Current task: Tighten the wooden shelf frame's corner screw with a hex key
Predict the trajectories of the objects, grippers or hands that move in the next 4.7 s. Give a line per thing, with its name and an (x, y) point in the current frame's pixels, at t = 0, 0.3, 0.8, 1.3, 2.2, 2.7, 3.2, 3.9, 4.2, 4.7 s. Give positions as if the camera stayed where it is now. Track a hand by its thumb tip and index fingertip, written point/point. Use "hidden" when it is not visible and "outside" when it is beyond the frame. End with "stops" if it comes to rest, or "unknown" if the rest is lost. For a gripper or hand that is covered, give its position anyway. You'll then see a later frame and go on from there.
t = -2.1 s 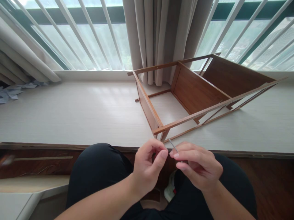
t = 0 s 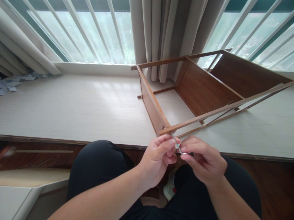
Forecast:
right hand: (180, 156)/(181, 152) (181, 156)/(183, 151) (180, 153)/(184, 151) (182, 152)/(186, 149) (180, 152)/(187, 151) (180, 153)/(186, 151) (180, 153)/(185, 151) (179, 153)/(183, 152) (179, 152)/(183, 153) (181, 160)/(182, 154)

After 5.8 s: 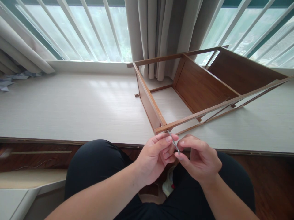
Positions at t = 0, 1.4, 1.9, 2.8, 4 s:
right hand: (175, 153)/(180, 147) (175, 153)/(177, 147) (178, 152)/(177, 148) (183, 148)/(180, 144) (182, 145)/(179, 143)

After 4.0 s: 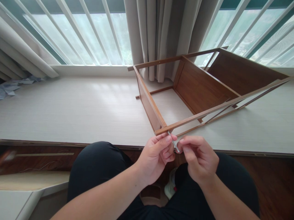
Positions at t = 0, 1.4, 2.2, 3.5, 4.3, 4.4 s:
right hand: (183, 147)/(180, 145) (171, 157)/(176, 150) (173, 155)/(177, 146) (179, 152)/(175, 150) (184, 149)/(176, 151) (183, 149)/(175, 151)

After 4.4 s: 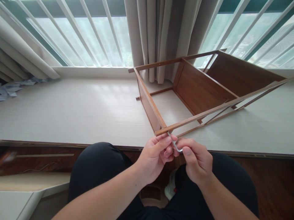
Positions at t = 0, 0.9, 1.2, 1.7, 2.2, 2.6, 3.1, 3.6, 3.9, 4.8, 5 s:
right hand: (183, 149)/(175, 152) (187, 149)/(177, 146) (177, 160)/(181, 146) (176, 155)/(173, 153) (174, 154)/(176, 150) (180, 151)/(175, 150) (180, 151)/(175, 150) (182, 150)/(175, 149) (182, 150)/(177, 148) (187, 151)/(178, 149) (185, 156)/(180, 148)

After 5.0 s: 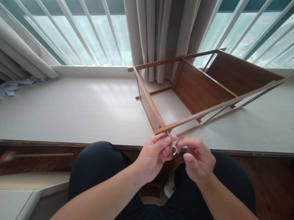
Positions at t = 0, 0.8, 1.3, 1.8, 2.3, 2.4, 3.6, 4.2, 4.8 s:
right hand: (184, 155)/(179, 146) (174, 152)/(176, 150) (177, 150)/(175, 151) (181, 146)/(176, 147) (180, 146)/(175, 149) (179, 147)/(175, 150) (171, 153)/(175, 149) (176, 152)/(174, 150) (179, 150)/(175, 154)

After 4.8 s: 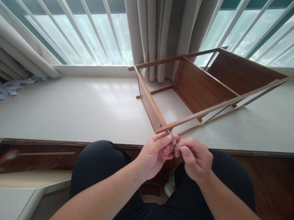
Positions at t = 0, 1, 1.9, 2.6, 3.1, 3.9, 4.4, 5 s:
right hand: (180, 148)/(176, 152) (182, 145)/(176, 152) (183, 143)/(176, 148) (179, 142)/(174, 147) (179, 143)/(175, 153) (171, 153)/(174, 151) (175, 150)/(175, 153) (177, 149)/(174, 154)

